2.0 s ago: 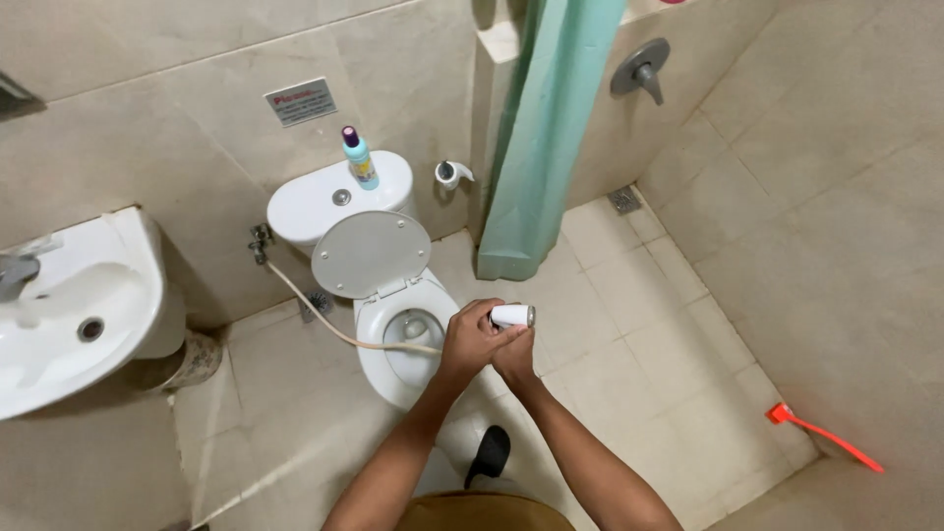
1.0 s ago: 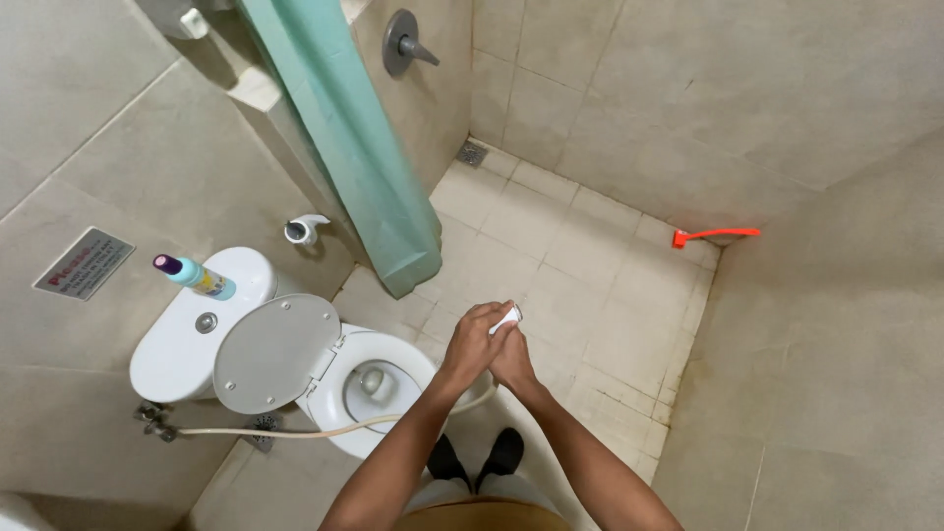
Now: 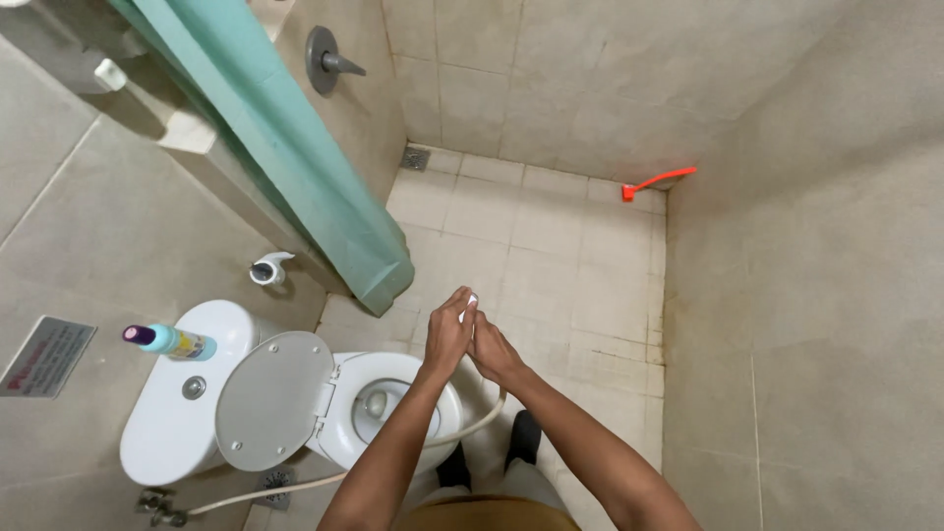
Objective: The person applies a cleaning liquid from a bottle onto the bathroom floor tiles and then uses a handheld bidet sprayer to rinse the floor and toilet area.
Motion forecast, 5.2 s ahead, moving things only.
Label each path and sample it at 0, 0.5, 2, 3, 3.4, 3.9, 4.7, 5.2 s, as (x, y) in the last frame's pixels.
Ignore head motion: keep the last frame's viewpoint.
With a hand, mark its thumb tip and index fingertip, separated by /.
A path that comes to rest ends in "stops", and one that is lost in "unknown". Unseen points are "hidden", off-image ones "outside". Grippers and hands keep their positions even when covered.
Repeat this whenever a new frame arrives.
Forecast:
white handheld bidet sprayer with hose: (469, 307) (514, 314) (529, 315) (551, 312) (577, 297) (580, 290) (406, 289) (389, 285)
left hand: (471, 300)/(469, 290) (519, 309)/(519, 299) (533, 314)/(534, 299) (555, 310)/(557, 298) (582, 296)/(584, 282) (585, 290)/(587, 275) (406, 284)/(404, 269) (388, 279)/(387, 266)
right hand: (460, 336)/(471, 320) (504, 337)/(511, 324) (513, 337)/(525, 314) (536, 333)/(545, 313) (563, 317)/(571, 300) (568, 312)/(573, 297) (408, 311)/(410, 298) (390, 309)/(399, 296)

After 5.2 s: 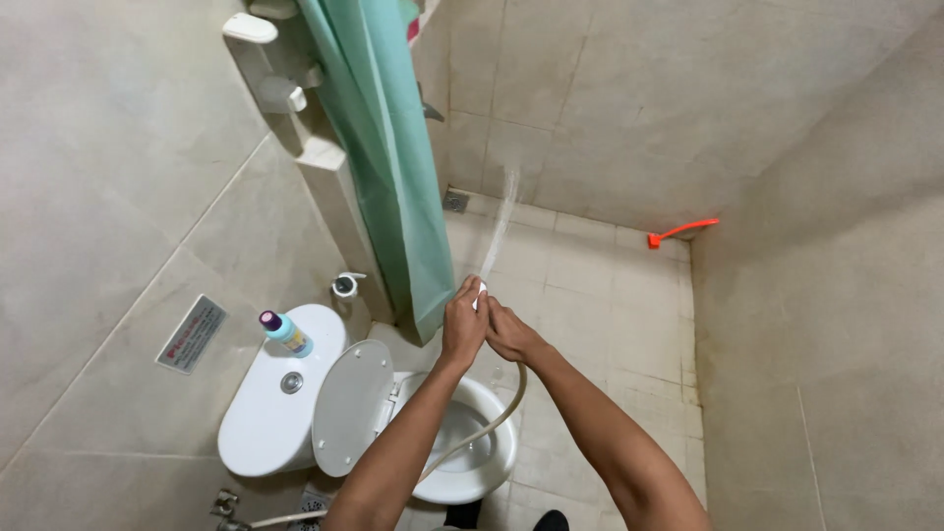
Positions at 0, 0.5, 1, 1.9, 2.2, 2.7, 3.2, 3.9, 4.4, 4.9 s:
white handheld bidet sprayer with hose: (479, 296) (600, 315) (617, 320) (511, 308) (556, 323) (644, 361) (635, 368) (603, 369) (610, 392) (606, 385)
left hand: (482, 290)/(479, 279) (608, 311)/(607, 298) (625, 317)/(623, 306) (516, 302)/(512, 290) (561, 320)/(558, 310) (651, 359)/(650, 349) (642, 362)/(639, 353) (609, 365)/(608, 355) (616, 388)/(615, 375) (614, 382)/(612, 369)
right hand: (479, 318)/(485, 308) (595, 338)/(600, 328) (610, 344)/(618, 331) (511, 330)/(514, 322) (552, 346)/(557, 337) (636, 385)/(641, 378) (624, 390)/(629, 376) (594, 392)/(600, 383) (598, 417)/(605, 396) (598, 409)/(602, 396)

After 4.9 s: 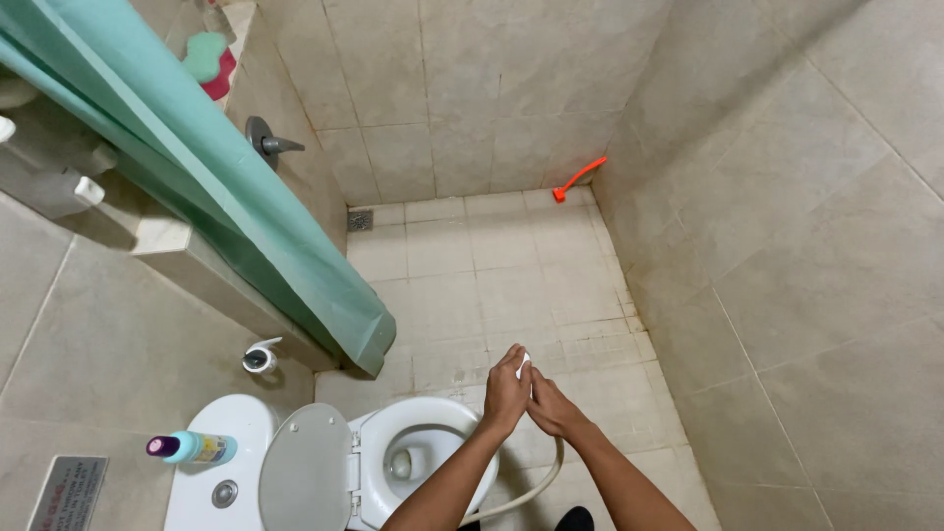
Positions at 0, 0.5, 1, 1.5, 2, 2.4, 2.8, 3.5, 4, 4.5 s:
white handheld bidet sprayer with hose: (522, 364) (525, 378) (479, 368) (444, 357) (414, 347) (396, 348) (425, 334) (411, 340) (492, 334) (536, 340)
left hand: (527, 361)/(522, 348) (526, 373)/(522, 359) (481, 364)/(475, 351) (443, 351)/(437, 339) (414, 343)/(406, 329) (395, 343)/(387, 329) (425, 329)/(417, 315) (412, 336)/(404, 323) (494, 326)/(488, 314) (539, 333)/(533, 321)
right hand: (523, 391)/(524, 376) (522, 405)/(521, 385) (485, 395)/(485, 377) (451, 378)/(451, 366) (422, 369)/(425, 355) (404, 366)/(408, 350) (433, 355)/(434, 336) (420, 359)/(425, 346) (495, 354)/(497, 341) (538, 361)/(539, 345)

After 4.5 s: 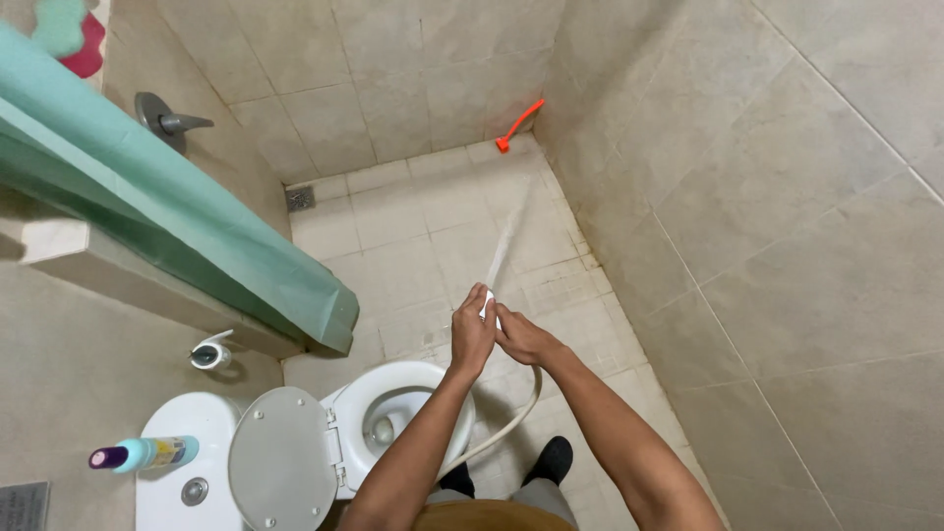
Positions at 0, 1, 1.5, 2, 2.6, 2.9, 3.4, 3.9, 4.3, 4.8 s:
white handheld bidet sprayer with hose: (488, 305) (339, 365) (357, 359) (457, 334) (508, 344) (475, 351) (392, 377) (372, 389) (434, 365) (512, 356)
left hand: (490, 298)/(484, 288) (338, 362)/(328, 349) (356, 355)/(346, 340) (458, 329)/(450, 315) (510, 338)/(505, 327) (476, 344)/(468, 331) (391, 373)/(384, 359) (371, 384)/(362, 370) (432, 360)/(427, 346) (513, 350)/(512, 337)
right hand: (491, 326)/(493, 311) (351, 387)/(350, 374) (368, 377)/(372, 368) (459, 356)/(463, 345) (507, 367)/(509, 352) (478, 375)/(479, 361) (400, 402)/(404, 388) (382, 412)/(384, 397) (438, 387)/(439, 371) (513, 381)/(514, 369)

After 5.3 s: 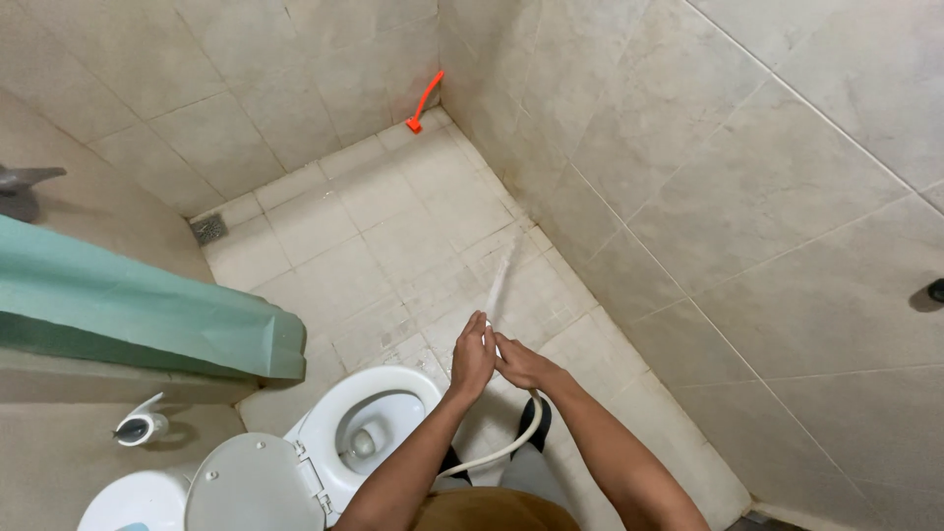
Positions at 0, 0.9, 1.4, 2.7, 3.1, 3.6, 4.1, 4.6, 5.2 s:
white handheld bidet sprayer with hose: (488, 332) (409, 374) (329, 417) (379, 392) (458, 364) (488, 359) (439, 378) (344, 441) (333, 453)
left hand: (487, 325)/(484, 313) (407, 366)/(401, 355) (325, 410)/(316, 398) (374, 386)/(369, 373) (457, 359)/(454, 345) (488, 353)/(485, 340) (439, 373)/(435, 360) (341, 436)/(335, 423) (330, 450)/(323, 439)
right hand: (490, 356)/(490, 341) (414, 396)/(417, 383) (343, 438)/(343, 423) (386, 416)/(389, 402) (460, 389)/(461, 372) (486, 382)/(490, 370) (443, 405)/(445, 392) (355, 466)/(357, 450) (343, 477)/(350, 463)

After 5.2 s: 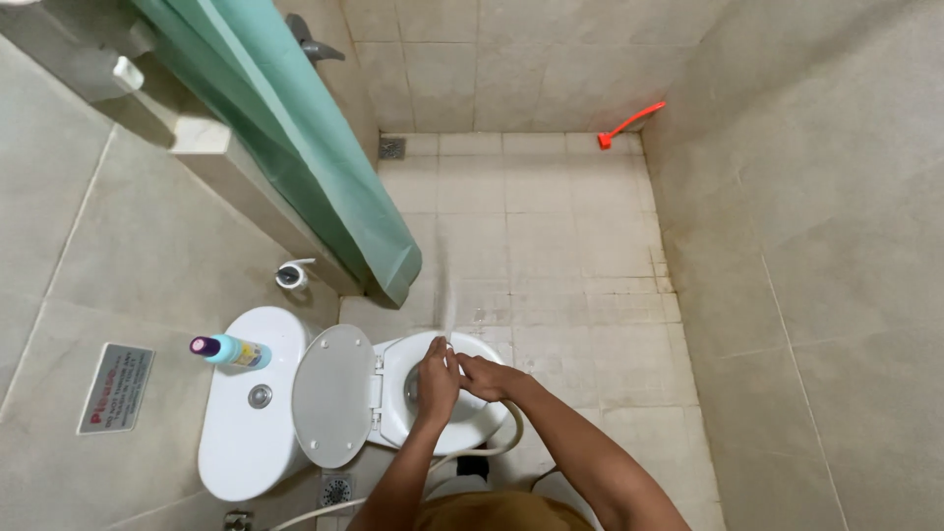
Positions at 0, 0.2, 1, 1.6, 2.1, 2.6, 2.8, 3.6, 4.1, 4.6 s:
white handheld bidet sprayer with hose: (448, 354) (486, 339) (621, 360) (649, 332) (679, 329) (716, 304) (707, 284) (659, 238) (685, 234) (662, 233)
left hand: (449, 349)/(443, 339) (488, 334)/(483, 325) (625, 353)/(623, 342) (654, 327)/(650, 314) (694, 320)/(691, 304) (727, 299)/(731, 287) (716, 281)/(720, 267) (664, 238)/(668, 219) (692, 238)/(695, 217) (668, 236)/(671, 215)
right hand: (453, 376)/(457, 370) (488, 364)/(490, 354) (610, 376)/(611, 371) (638, 355)/(642, 334) (665, 343)/(665, 326) (699, 316)/(689, 296) (692, 298)/(685, 277) (642, 256)/(649, 223) (664, 254)/(671, 221) (644, 250)/(648, 221)

